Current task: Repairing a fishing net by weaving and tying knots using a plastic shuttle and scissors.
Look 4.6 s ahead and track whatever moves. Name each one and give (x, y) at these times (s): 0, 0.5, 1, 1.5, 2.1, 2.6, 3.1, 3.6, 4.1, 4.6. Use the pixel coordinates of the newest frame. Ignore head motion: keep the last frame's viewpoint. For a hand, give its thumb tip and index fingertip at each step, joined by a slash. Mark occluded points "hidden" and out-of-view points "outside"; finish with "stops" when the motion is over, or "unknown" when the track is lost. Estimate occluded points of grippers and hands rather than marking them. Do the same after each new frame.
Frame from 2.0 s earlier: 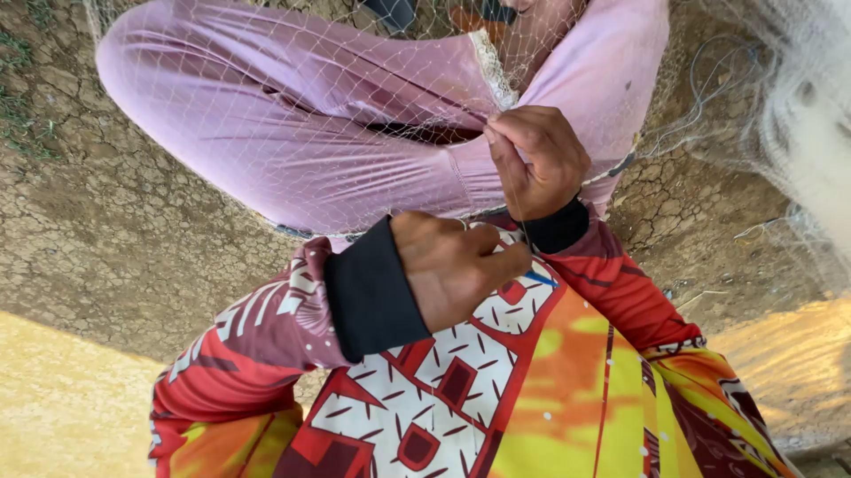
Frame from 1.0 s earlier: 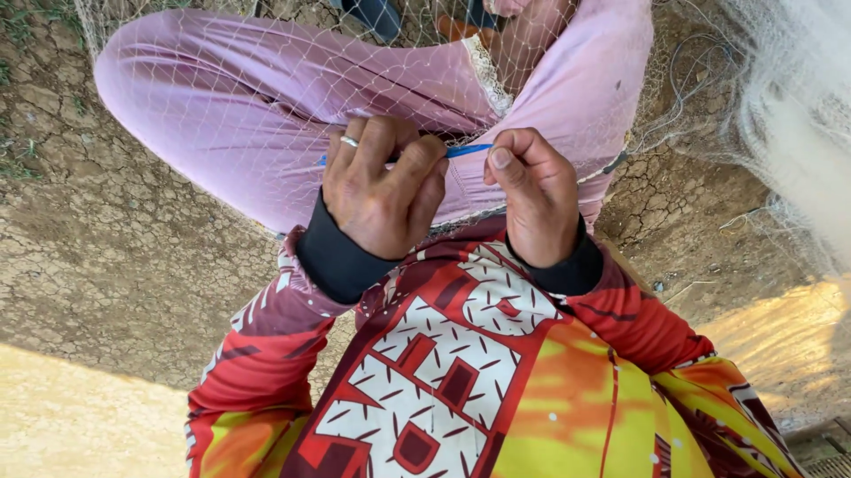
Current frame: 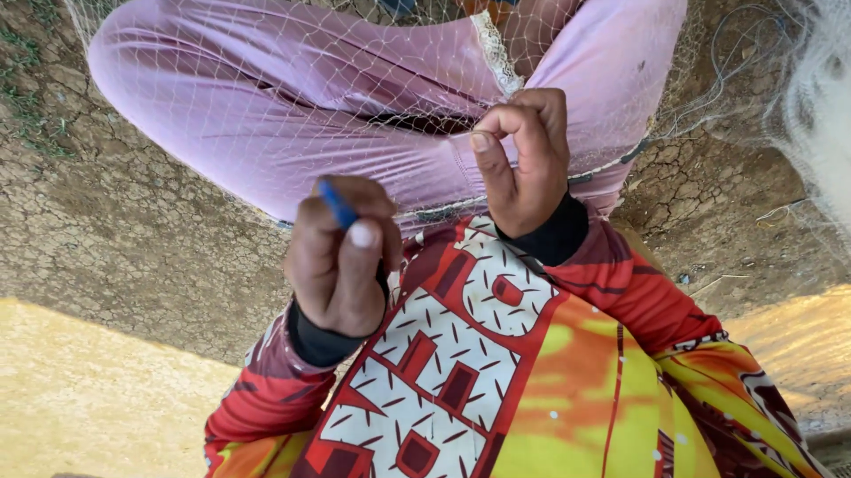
blue plastic netting shuttle: (339, 210) (400, 237) (462, 302) (487, 289) (479, 218) (457, 186) (464, 185) (493, 184) (502, 323) (449, 249)
white mesh fishing net: (399, 93) (405, 103) (382, 100) (401, 102) (420, 102) (439, 92) (463, 89) (473, 92) (494, 94) (469, 96)
left hand: (362, 224)/(379, 208) (388, 241)/(414, 223) (445, 283)/(468, 267) (482, 280)/(505, 256) (461, 232)/(469, 229) (436, 197)/(434, 199) (442, 194)/(436, 196) (491, 192)/(490, 164) (520, 299)/(522, 281) (462, 247)/(470, 234)
right hand: (477, 134)/(483, 130) (475, 139)/(482, 138) (441, 171)/(464, 124) (469, 153)/(466, 141) (487, 181)/(485, 174) (510, 186)/(477, 179) (539, 183)/(480, 180) (563, 161)/(472, 182) (566, 191)/(482, 176) (479, 179)/(479, 159)

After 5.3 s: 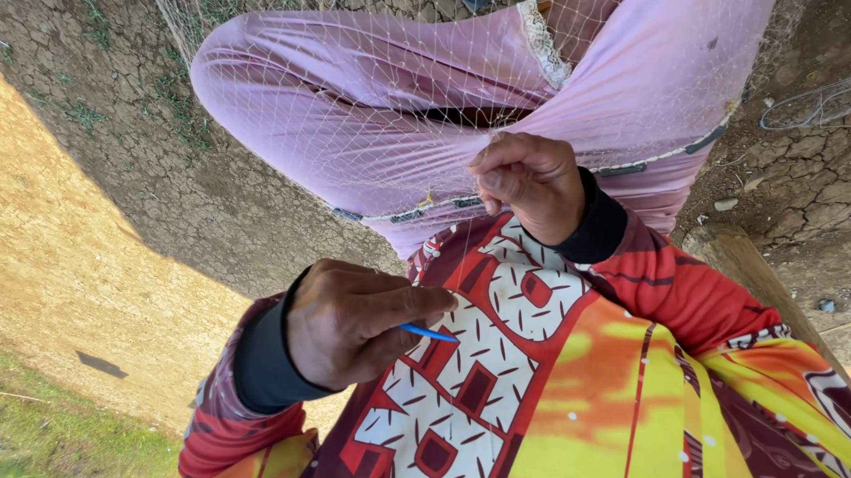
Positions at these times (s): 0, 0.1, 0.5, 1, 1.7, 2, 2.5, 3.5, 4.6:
blue plastic netting shuttle: (420, 332) (423, 332) (475, 349) (548, 352) (450, 185) (445, 175) (438, 177) (418, 277) (372, 183)
white mesh fishing net: (452, 104) (452, 104) (448, 105) (447, 106) (449, 99) (445, 99) (441, 101) (434, 107) (427, 109)
left hand: (423, 316)/(456, 305) (427, 318)/(457, 309) (450, 348)/(485, 317) (516, 331)/(548, 313) (432, 177)/(409, 179) (430, 168)/(410, 155) (424, 177)/(412, 152) (447, 275)/(422, 257) (355, 172)/(364, 167)
right hand: (483, 176)/(477, 168) (484, 177)/(481, 170) (479, 198)/(487, 181) (477, 216)/(481, 206) (491, 188)/(491, 194) (489, 188)/(489, 191) (487, 185)/(485, 184) (459, 178)/(458, 170) (468, 188)/(468, 182)

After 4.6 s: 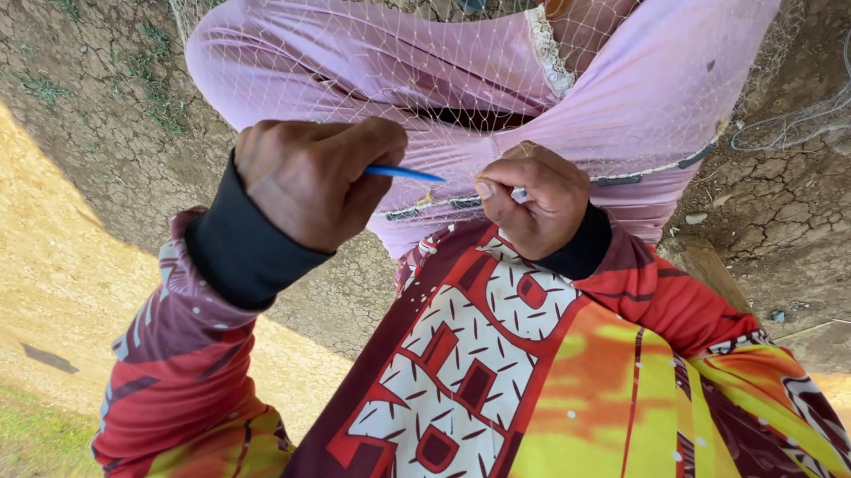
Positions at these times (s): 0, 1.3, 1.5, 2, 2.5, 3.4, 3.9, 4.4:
blue plastic netting shuttle: (394, 173) (495, 317) (491, 294) (463, 247) (473, 255) (408, 271) (377, 187) (396, 191)
white mesh fishing net: (449, 101) (424, 103) (410, 107) (411, 108) (403, 108) (418, 100) (423, 103) (414, 100)
left hand: (376, 161)/(387, 156) (478, 294)/(504, 278) (478, 273)/(503, 252) (454, 247)/(473, 214) (483, 242)/(503, 232) (418, 256)/(436, 230) (396, 183)/(399, 165) (412, 169)/(412, 149)
right hand: (484, 185)/(486, 179) (517, 184)/(513, 159) (492, 153)/(494, 105) (493, 127)/(493, 116) (520, 142)/(523, 133) (561, 105)/(568, 100) (514, 70)/(520, 48) (531, 63)/(538, 64)

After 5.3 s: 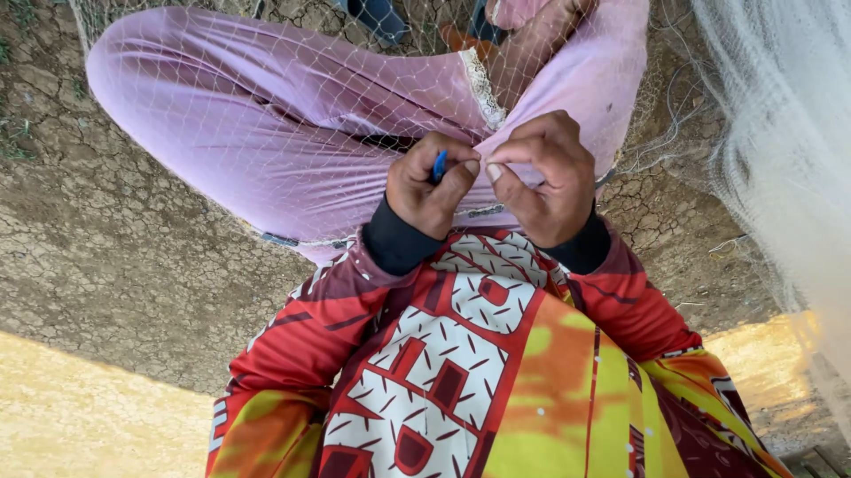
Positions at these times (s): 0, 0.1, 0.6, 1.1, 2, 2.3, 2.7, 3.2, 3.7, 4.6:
blue plastic netting shuttle: (439, 166) (441, 162) (426, 164) (426, 165) (440, 167) (432, 166) (425, 148) (439, 135) (445, 158) (424, 138)
white mesh fishing net: (392, 113) (391, 113) (386, 117) (374, 120) (368, 118) (367, 119) (365, 117) (373, 115) stops
left hand: (475, 165)/(476, 161) (475, 163)/(476, 161) (465, 168)/(469, 163) (459, 174)/(463, 166) (467, 170)/(466, 167) (462, 172)/(464, 164) (457, 151)/(464, 145) (469, 143)/(477, 148) (480, 171)/(483, 166) (454, 165)/(456, 159)
right hand: (495, 161)/(492, 160) (499, 170)/(498, 168) (496, 144)/(489, 135) (480, 130)/(465, 132) (483, 119)/(483, 122) (482, 161)/(485, 139) (475, 160)/(472, 158) (491, 176)/(492, 172) (504, 162)/(508, 157) (516, 139)/(521, 127)

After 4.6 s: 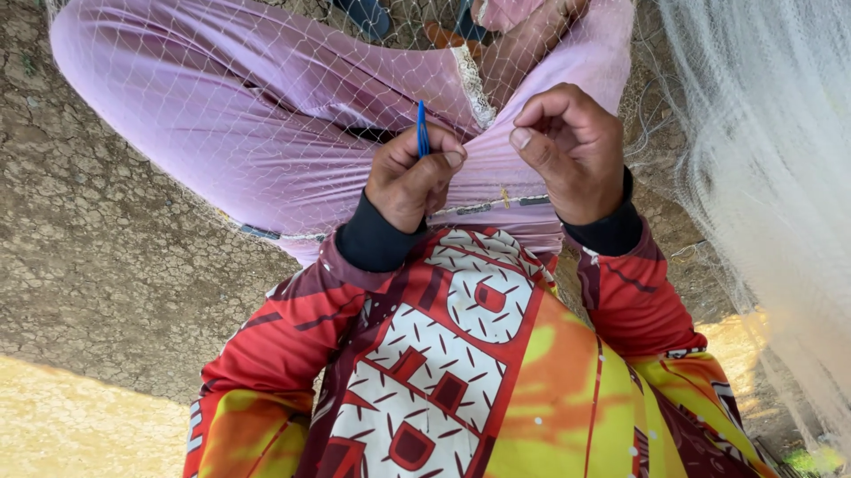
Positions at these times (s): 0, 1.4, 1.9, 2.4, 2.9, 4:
blue plastic netting shuttle: (423, 133) (427, 146) (427, 154) (436, 157) (430, 152) (422, 127)
white mesh fishing net: (372, 109) (370, 101) (375, 106) (366, 108) (375, 104) (388, 102)
left hand: (451, 161)/(455, 155) (451, 164)/(453, 163) (476, 166)/(468, 162) (468, 168)/(467, 170) (466, 167)/(464, 163) (459, 150)/(464, 146)
right hand: (516, 138)/(521, 126) (485, 135)/(476, 138) (464, 149)/(466, 141) (527, 113)/(520, 118) (478, 152)/(477, 146) (489, 155)/(486, 144)

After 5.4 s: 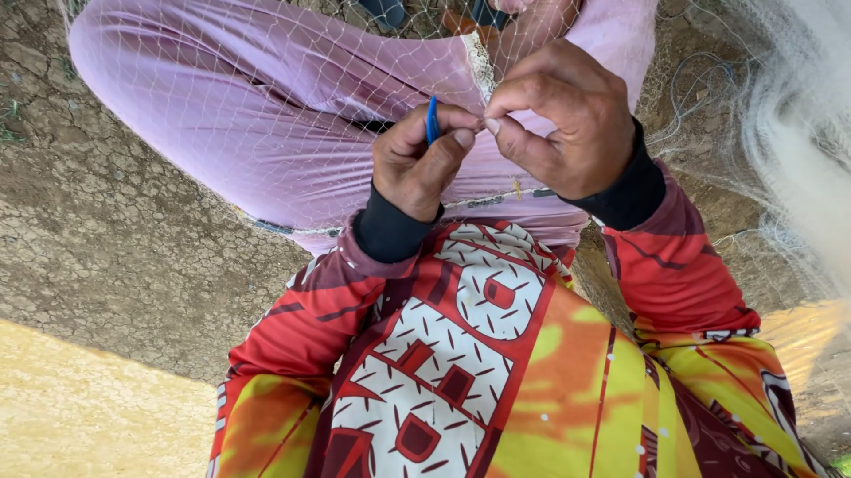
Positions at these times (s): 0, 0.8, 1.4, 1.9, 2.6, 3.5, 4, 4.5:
blue plastic netting shuttle: (432, 122) (413, 142) (421, 145) (418, 154) (415, 147) (393, 169) (360, 225) (482, 318)
white mesh fishing net: (383, 101) (379, 101) (377, 101) (373, 103) (371, 104) (388, 99) (388, 104) (424, 99)
left hand: (465, 138)/(473, 125) (446, 167)/(450, 162) (450, 173)/(455, 168) (447, 180)/(451, 176) (445, 174)/(448, 174) (413, 172)/(426, 140) (388, 226)/(389, 208) (480, 328)/(513, 283)
right hand: (494, 119)/(498, 116) (476, 133)/(475, 136) (471, 138)/(463, 139) (460, 148)/(456, 147) (469, 147)/(461, 149) (481, 125)/(484, 116) (490, 116)/(495, 90) (430, 186)/(440, 158)

